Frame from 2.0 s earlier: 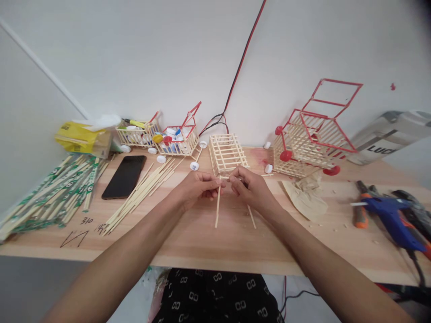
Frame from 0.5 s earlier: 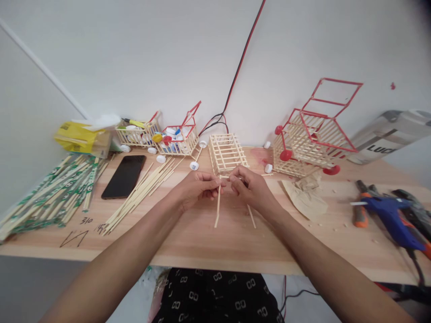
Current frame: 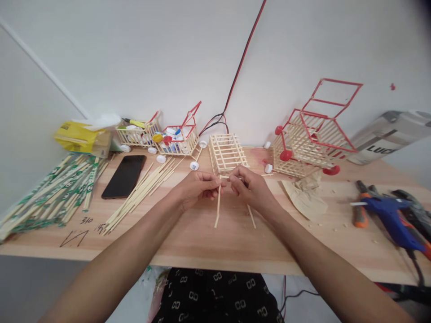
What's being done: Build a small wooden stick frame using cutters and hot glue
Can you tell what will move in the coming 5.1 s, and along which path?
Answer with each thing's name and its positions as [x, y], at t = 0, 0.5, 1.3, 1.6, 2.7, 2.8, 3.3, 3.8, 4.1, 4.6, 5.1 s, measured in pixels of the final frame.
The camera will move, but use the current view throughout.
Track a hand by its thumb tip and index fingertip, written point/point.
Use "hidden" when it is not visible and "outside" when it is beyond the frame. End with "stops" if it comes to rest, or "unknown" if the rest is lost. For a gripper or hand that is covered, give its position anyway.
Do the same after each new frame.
left hand: [227, 183]/[225, 187] [226, 182]/[226, 187] [226, 182]/[225, 186] [226, 182]/[225, 186] [226, 182]/[225, 186] [226, 182]/[225, 186] [227, 182]/[219, 178] [225, 181]/[221, 176] [222, 181]/[223, 176] [222, 181]/[223, 175] [222, 174]/[220, 184]

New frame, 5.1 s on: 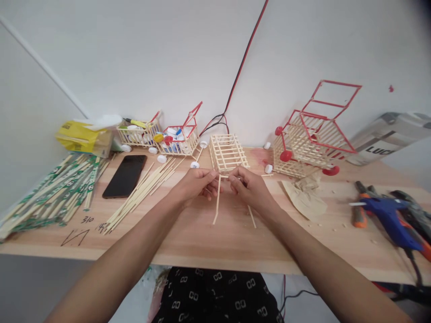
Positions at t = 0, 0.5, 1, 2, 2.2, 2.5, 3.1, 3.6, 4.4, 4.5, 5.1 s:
left hand: [223, 174]/[221, 184] [222, 174]/[220, 183] [221, 176]/[219, 182] [223, 174]/[221, 184] [227, 182]/[222, 188] [227, 184]/[223, 188] [224, 183]/[222, 187] [226, 181]/[221, 185] [225, 178]/[221, 184] [225, 180]/[221, 185] [221, 186]/[222, 189]
right hand: [230, 178]/[233, 185] [229, 179]/[231, 186] [228, 180]/[230, 187] [229, 178]/[233, 186] [230, 178]/[233, 186] [229, 179]/[232, 187] [229, 178]/[228, 186] [229, 178]/[225, 180] [225, 181]/[224, 176] [226, 181]/[225, 175] [228, 181]/[223, 179]

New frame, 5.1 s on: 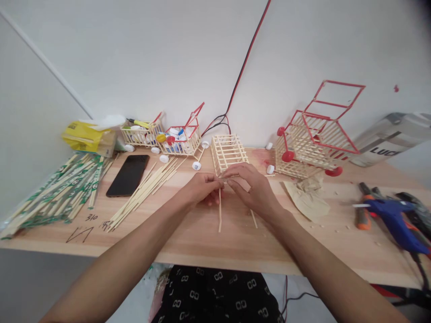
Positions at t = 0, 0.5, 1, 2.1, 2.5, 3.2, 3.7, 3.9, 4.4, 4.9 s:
bent wooden stick with short crossbar: [220, 200] [220, 203] [222, 205] [219, 209] stops
left hand: [223, 186]/[224, 189] [223, 186]/[223, 189] [230, 188]/[226, 188] [218, 187]/[223, 186] [219, 178]/[221, 180] [255, 192]/[253, 186] [251, 297]/[245, 317] [250, 288]/[252, 315] [253, 313]/outside [246, 310]/outside
right hand: [230, 181]/[224, 178] [253, 166]/[249, 168] [264, 159]/[260, 156] [260, 162]/[259, 163] [266, 161]/[267, 169] [243, 182]/[248, 189] [245, 293]/[219, 254] [246, 282]/[225, 253] [251, 294]/[243, 267] outside/[236, 277]

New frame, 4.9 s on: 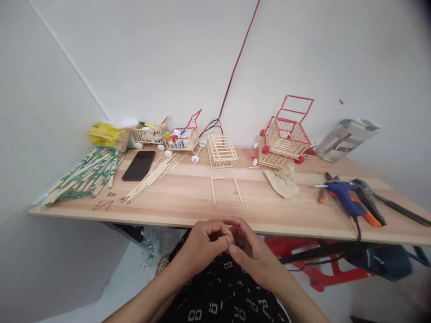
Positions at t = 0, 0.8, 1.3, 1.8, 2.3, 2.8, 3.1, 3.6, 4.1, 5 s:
bent wooden stick: [237, 187] [237, 187] [237, 187] [237, 187] [242, 193] [247, 192] [248, 206] [240, 208] [242, 214] [252, 203]
left hand: [228, 240]/[229, 246] [253, 235]/[245, 235] [250, 227]/[243, 243] [252, 232]/[244, 250] [261, 255]/[273, 256] [250, 217]/[248, 208] [248, 203]/[252, 208] [245, 201]/[245, 204] [247, 208]/[247, 212] [255, 201]/[255, 204]
right hand: [229, 244]/[223, 224] [245, 233]/[243, 220] [241, 239]/[238, 222] [253, 211]/[248, 208] [236, 178]/[236, 180] [256, 183]/[254, 181] [258, 217]/[253, 215] [305, 213]/[294, 204] [333, 190]/[352, 195] unknown

